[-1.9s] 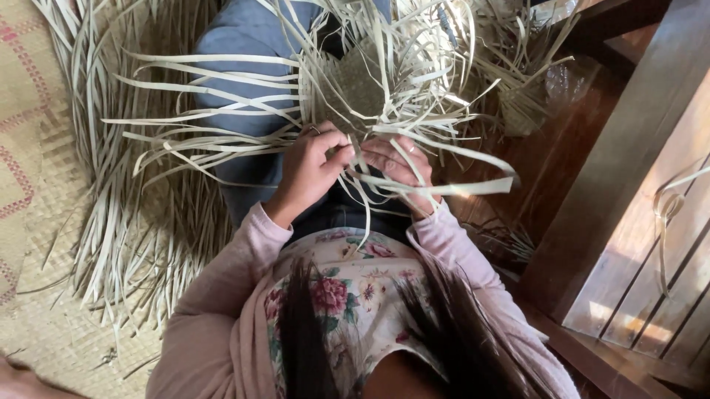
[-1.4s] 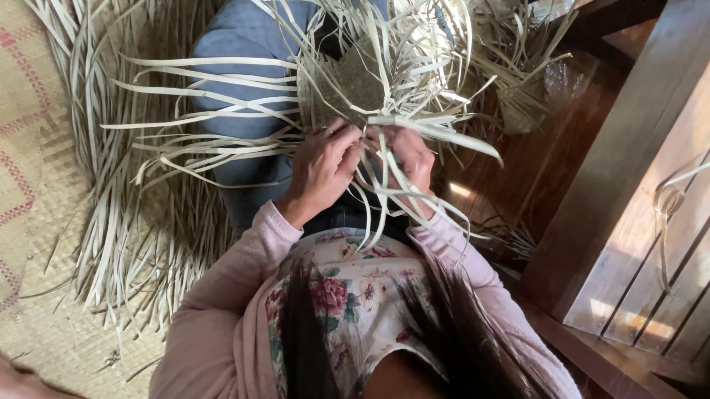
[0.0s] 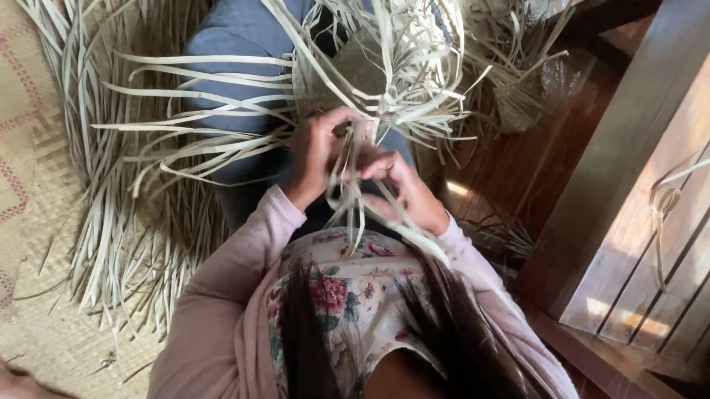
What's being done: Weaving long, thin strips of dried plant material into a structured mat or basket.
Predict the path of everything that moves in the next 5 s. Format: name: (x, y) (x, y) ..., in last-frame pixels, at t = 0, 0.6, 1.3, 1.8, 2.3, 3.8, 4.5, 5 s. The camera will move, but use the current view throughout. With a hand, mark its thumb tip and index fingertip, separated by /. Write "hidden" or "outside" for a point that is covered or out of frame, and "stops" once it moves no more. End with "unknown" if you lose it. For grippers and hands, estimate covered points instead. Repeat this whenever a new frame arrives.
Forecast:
partly woven basket with loose strips: (349, 89) (359, 66) (348, 79) (347, 74) (341, 91) (348, 95) (346, 88) (354, 95)
left hand: (365, 130)/(362, 122) (361, 95)/(365, 92) (376, 111)/(363, 65) (357, 75)/(335, 73) (339, 186)/(340, 191) (337, 135)/(331, 138) (343, 139)/(342, 137) (349, 110)/(351, 109)
right hand: (358, 199)/(361, 174) (457, 92)/(430, 64) (354, 172)/(336, 129) (383, 102)/(384, 96) (351, 104)/(353, 99) (361, 145)/(361, 129) (364, 119)/(358, 119) (361, 105)/(360, 85)

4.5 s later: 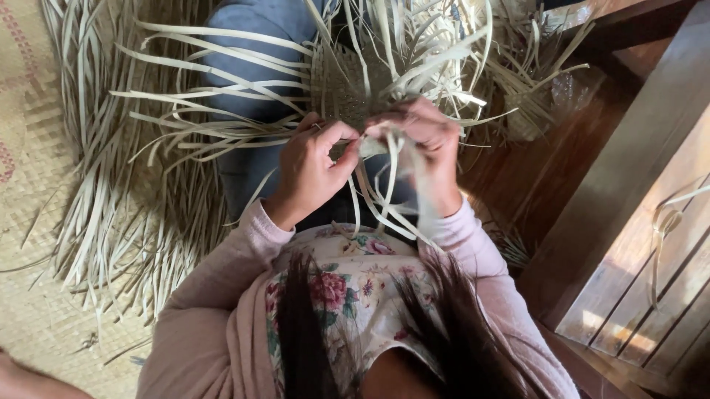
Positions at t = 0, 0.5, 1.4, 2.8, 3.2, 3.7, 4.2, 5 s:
partly woven basket with loose strips: (361, 94) (370, 102) (375, 110) (360, 106) (364, 103) (366, 104) stops
left hand: (352, 144)/(351, 142) (362, 116)/(364, 115) (366, 141)/(368, 141) (358, 148)/(358, 148) (366, 143)/(362, 151) (364, 136)/(363, 148) (368, 144)/(362, 155) (371, 120)/(364, 138)
right hand: (377, 126)/(371, 126) (375, 112)/(377, 93) (419, 19)/(420, 39) (364, 127)/(374, 127) (365, 141)/(374, 127) (367, 137)/(379, 129) (381, 129)/(380, 135) (387, 166)/(386, 166)

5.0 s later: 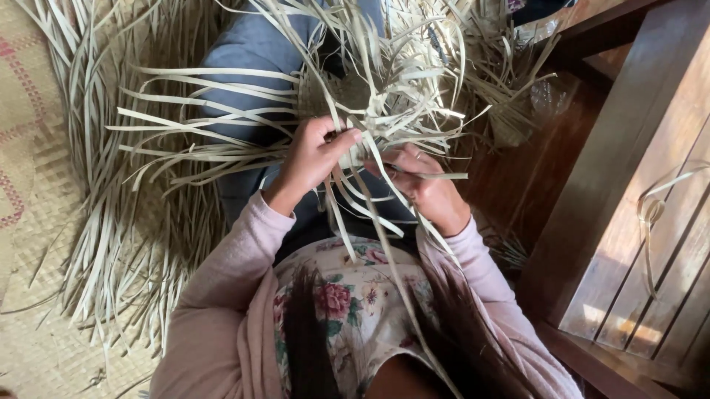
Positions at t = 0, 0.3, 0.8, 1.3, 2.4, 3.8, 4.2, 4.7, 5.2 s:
left hand: (358, 128)/(353, 146) (365, 143)/(359, 151) (362, 126)/(349, 150) (365, 140)/(363, 137) (234, 130)/(277, 133) (327, 155)/(324, 161) (336, 154)/(336, 155) stops
right hand: (375, 173)/(375, 172) (388, 130)/(381, 121) (429, 102)/(443, 86) (358, 157)/(366, 156) (334, 168)/(349, 146) (351, 169)/(354, 147) (369, 161)/(365, 147) (354, 162)/(347, 150) (356, 171)/(348, 160)

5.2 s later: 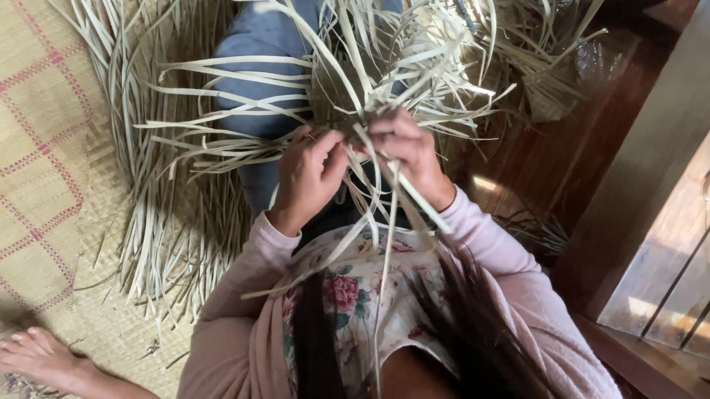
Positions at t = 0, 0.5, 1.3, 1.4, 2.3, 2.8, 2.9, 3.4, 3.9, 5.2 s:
partly woven basket with loose strips: (361, 95) (358, 96) (362, 96) (364, 96) (358, 97) (357, 95) (356, 95) (351, 97) (351, 97) (333, 94)
left hand: (343, 145)/(345, 145) (347, 138)/(351, 142) (352, 140)/(356, 149) (355, 141)/(360, 144) (353, 137)/(361, 147) (355, 126)/(354, 134) (362, 129)/(355, 133) (354, 129)/(348, 133) (343, 122)/(346, 93) (334, 134)/(318, 121)
right hand: (363, 160)/(355, 148) (361, 147)/(361, 145) (370, 159)/(368, 154) (376, 152)/(372, 147) (363, 130)/(366, 122) (353, 187)/(351, 176) (372, 199)/(361, 199) (366, 146)/(362, 131) (358, 143)/(363, 131) (347, 159)/(333, 121)

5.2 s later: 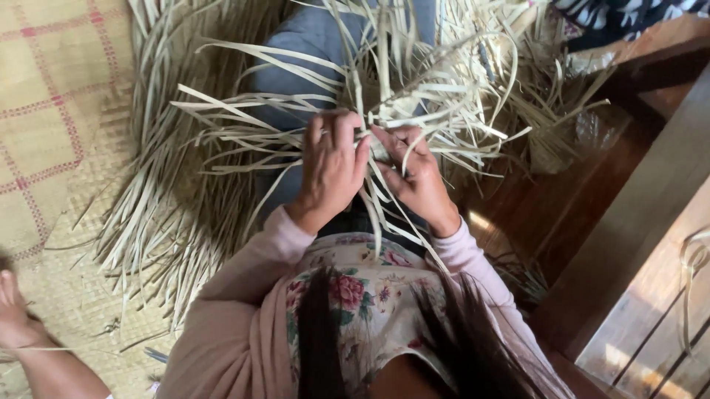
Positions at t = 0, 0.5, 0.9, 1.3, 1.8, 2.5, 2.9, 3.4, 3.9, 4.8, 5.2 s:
partly woven basket with loose strips: (379, 102) (384, 112) (382, 116) (384, 117) (390, 114) stops
left hand: (371, 138)/(362, 123) (364, 143)/(358, 151) (367, 148)/(363, 150) (370, 151)/(369, 154) (377, 161)/(377, 160) (386, 157)/(381, 159) (386, 151)/(392, 154) (382, 149)/(383, 153) (389, 146)/(383, 154) (398, 136)/(395, 137) (385, 134)/(387, 139)
right hand: (375, 165)/(373, 126) (599, 176)/(561, 174) (563, 177)/(544, 182) (376, 163)/(376, 152) (389, 163)/(387, 159) (386, 156)/(385, 150) (395, 147)/(403, 120) (394, 169)/(391, 168) (393, 148)/(387, 151) (478, 191)/(413, 166) (406, 147)/(405, 143)

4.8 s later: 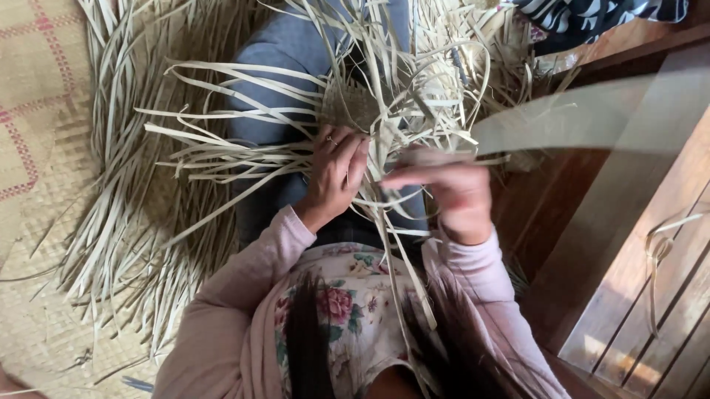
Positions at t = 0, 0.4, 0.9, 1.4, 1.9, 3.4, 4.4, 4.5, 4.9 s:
left hand: (374, 148)/(371, 149) (362, 145)/(364, 151) (363, 152)/(365, 154) (313, 149)/(324, 129) (345, 155)/(345, 139) (363, 147)/(363, 155) (217, 31)/(277, 43) (87, 15)/outside (269, 255)/(273, 262)
right hand: (457, 202)/(391, 179) (384, 159)/(382, 155) (374, 155)/(374, 152) (374, 143)/(373, 138) (361, 149)/(362, 143) (370, 171)/(385, 165) (359, 163)/(347, 137) (358, 166)/(349, 136) (359, 160)/(354, 134)

